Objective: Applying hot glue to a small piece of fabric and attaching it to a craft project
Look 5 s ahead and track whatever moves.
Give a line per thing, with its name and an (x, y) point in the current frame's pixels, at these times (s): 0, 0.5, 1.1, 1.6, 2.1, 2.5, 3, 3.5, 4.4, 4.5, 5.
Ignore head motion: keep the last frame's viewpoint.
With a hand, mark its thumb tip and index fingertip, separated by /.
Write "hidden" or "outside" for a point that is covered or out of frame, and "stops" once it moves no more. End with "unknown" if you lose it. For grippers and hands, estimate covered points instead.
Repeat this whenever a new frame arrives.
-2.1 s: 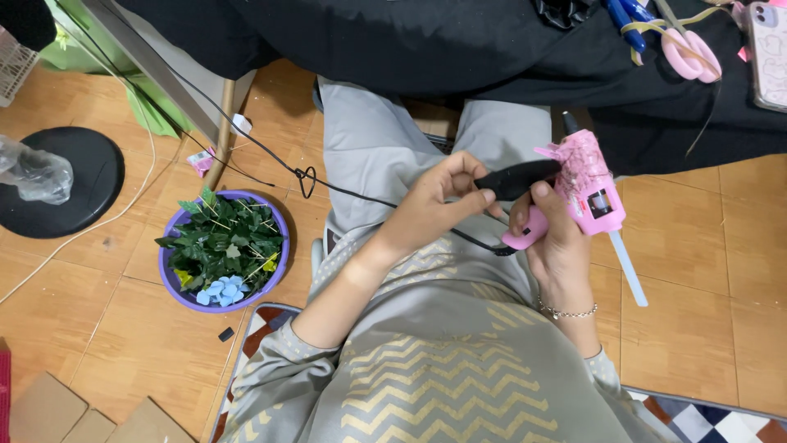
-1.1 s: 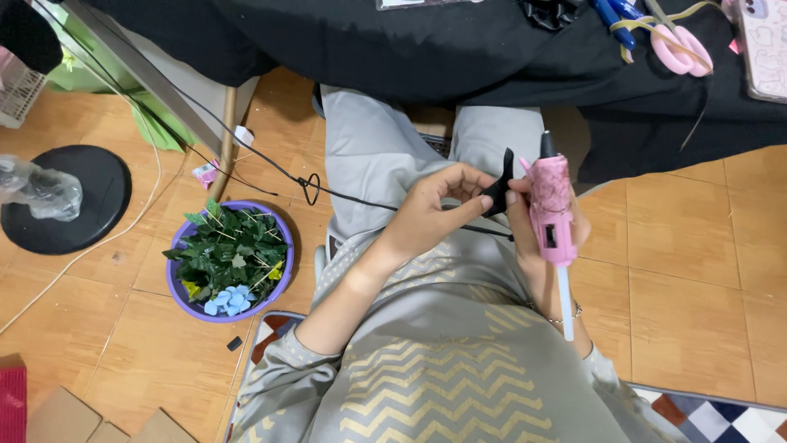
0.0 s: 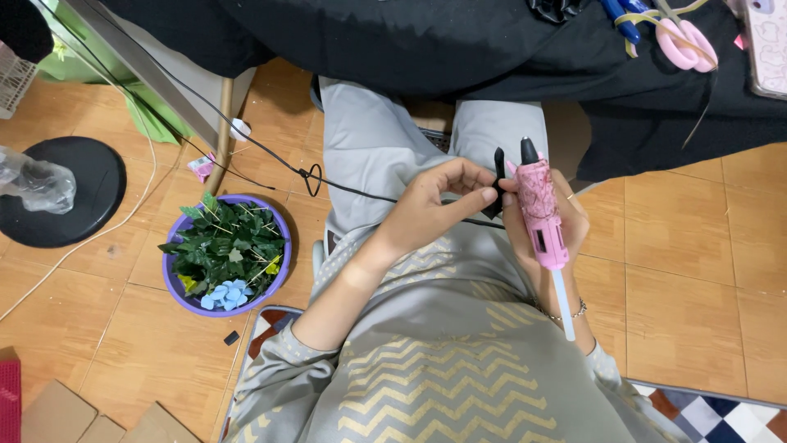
pink hot glue gun: (539, 210) (532, 216) (551, 189) (559, 200) (556, 199) (551, 204) (541, 199) (560, 195) (551, 195) (552, 194) (568, 191)
black fabric piece: (496, 190) (483, 200) (493, 204) (493, 213) (491, 213) (494, 210) (496, 202) (501, 203) (484, 201) (482, 202) (496, 199)
left hand: (491, 194)/(495, 183) (482, 183)/(481, 193) (490, 192)/(488, 193) (490, 193)/(491, 200) (493, 189)/(494, 198) (494, 202)/(494, 201) (491, 201)/(489, 200) (497, 199)/(497, 199) (488, 196)/(491, 192) stops
right hand: (503, 192)/(500, 187) (494, 198)/(489, 191) (501, 193)/(509, 173) (503, 201)/(510, 186) (505, 203)/(509, 194) (505, 201)/(505, 193) (495, 205)/(497, 189) (512, 195)/(515, 188) (505, 200)/(509, 189) (506, 199)/(507, 189) (519, 189)/(521, 186)

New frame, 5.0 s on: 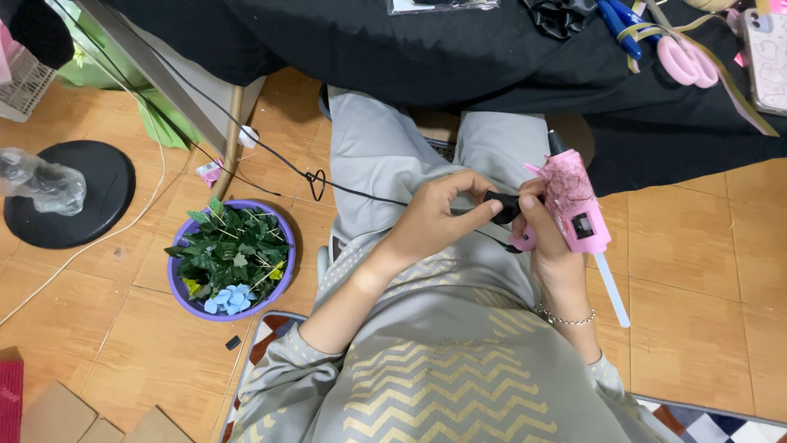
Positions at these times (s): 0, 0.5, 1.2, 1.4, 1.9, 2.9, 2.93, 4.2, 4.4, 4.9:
pink hot glue gun: (572, 201) (600, 192) (610, 165) (627, 166) (671, 164) (666, 166) (666, 166) (642, 174) (591, 178) (594, 188)
black fabric piece: (502, 207) (518, 206) (504, 139) hidden hidden hidden hidden hidden hidden hidden
black fabric piece: hidden hidden hidden hidden hidden hidden hidden (478, 141) (492, 190) (519, 200)
left hand: (499, 204)/(498, 201) (498, 203)/(499, 200) (484, 144)/(482, 146) (564, 17)/(550, 19) (538, 3)/outside outside outside (458, 144)/(465, 142) (478, 183)/(485, 185) (495, 191)/(506, 143)
right hand: (524, 198)/(526, 195) (553, 180)/(552, 177) (604, 160)/(584, 150) (635, 162)/(613, 153) (676, 162)/(650, 149) (658, 165)/(643, 152) (657, 165)/(642, 152) (587, 181)/(589, 164) (537, 194)/(536, 178) (530, 196)/(544, 190)

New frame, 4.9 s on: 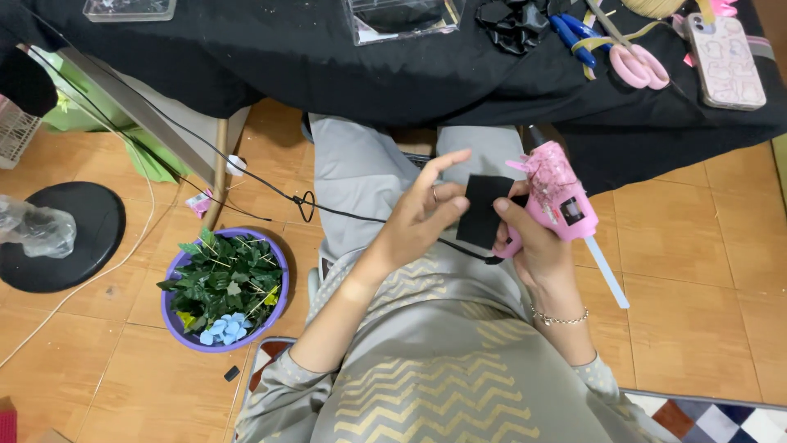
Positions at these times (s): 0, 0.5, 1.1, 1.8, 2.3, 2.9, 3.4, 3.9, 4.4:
pink hot glue gun: (555, 193) (529, 195) (507, 200) (500, 205) (500, 204) (503, 200) (508, 199) (492, 207) (494, 207)
black fabric piece: (484, 210) (443, 183) (427, 176) (431, 181) (431, 182) (430, 182) (429, 183) (421, 178) (421, 180)
left hand: (459, 204)/(465, 158) (434, 178)/(444, 166) (415, 172)/(425, 160) (418, 176)/(431, 163) (418, 176)/(432, 164) (418, 174)/(433, 162) (418, 175)/(433, 163) (408, 172)/(424, 159) (409, 171)/(424, 160)
right hand: (496, 206)/(508, 199) (486, 223)/(474, 206) (476, 221)/(477, 211) (488, 235)/(485, 228) (486, 237)/(484, 234) (488, 241)/(490, 235) (490, 229)/(487, 218) (481, 235)/(478, 229) (483, 236)/(480, 233)

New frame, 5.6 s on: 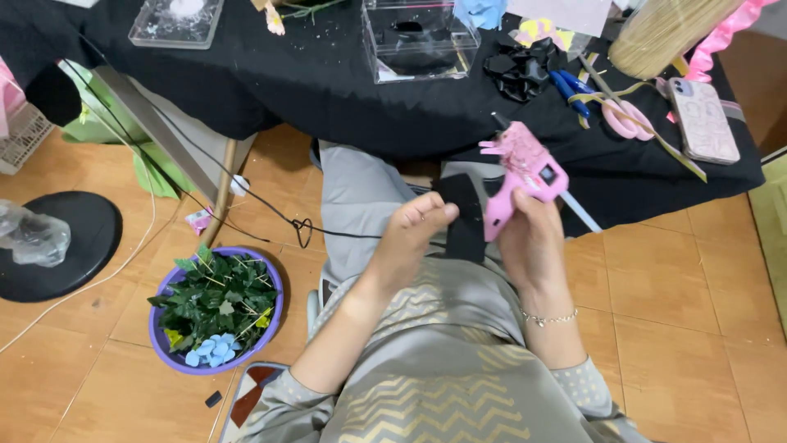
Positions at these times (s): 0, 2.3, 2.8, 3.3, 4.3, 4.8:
pink hot glue gun: (525, 169) (428, 131) (428, 131) (428, 131) (587, 187) (558, 211)
black fabric piece: (462, 218) (431, 199) (434, 200) (443, 200) (474, 238) (482, 246)
left hand: (453, 206)/(448, 214) (413, 194)/(416, 199) (416, 198)/(420, 201) (424, 193)/(419, 209) (469, 227)/(467, 230) (476, 232)/(471, 219)

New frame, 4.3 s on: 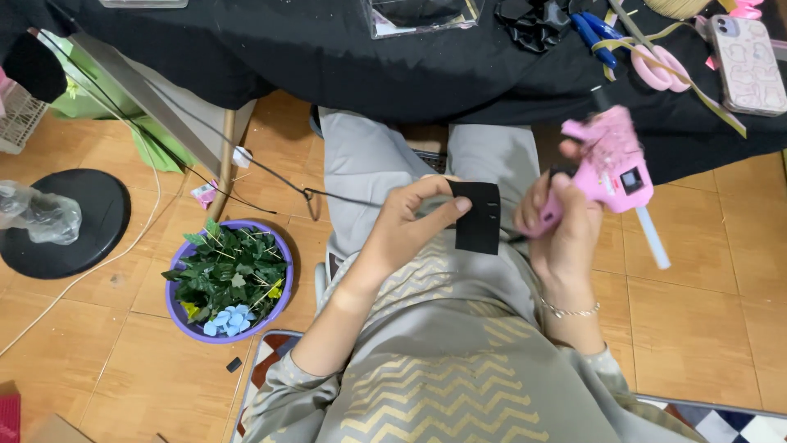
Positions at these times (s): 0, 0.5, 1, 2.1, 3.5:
pink hot glue gun: (606, 165) (570, 188) (572, 199) (551, 197) (553, 206)
black fabric piece: (476, 217) (486, 224) (490, 229) (484, 233) (480, 236)
left hand: (470, 205)/(468, 208) (479, 210)/(472, 196) (480, 217)/(476, 207) (475, 213)/(491, 213) (480, 214)/(482, 220)
right hand: (565, 169)/(539, 192) (525, 203)/(520, 191) (520, 209)/(521, 203) (511, 208)/(509, 202) (499, 212)/(506, 201)

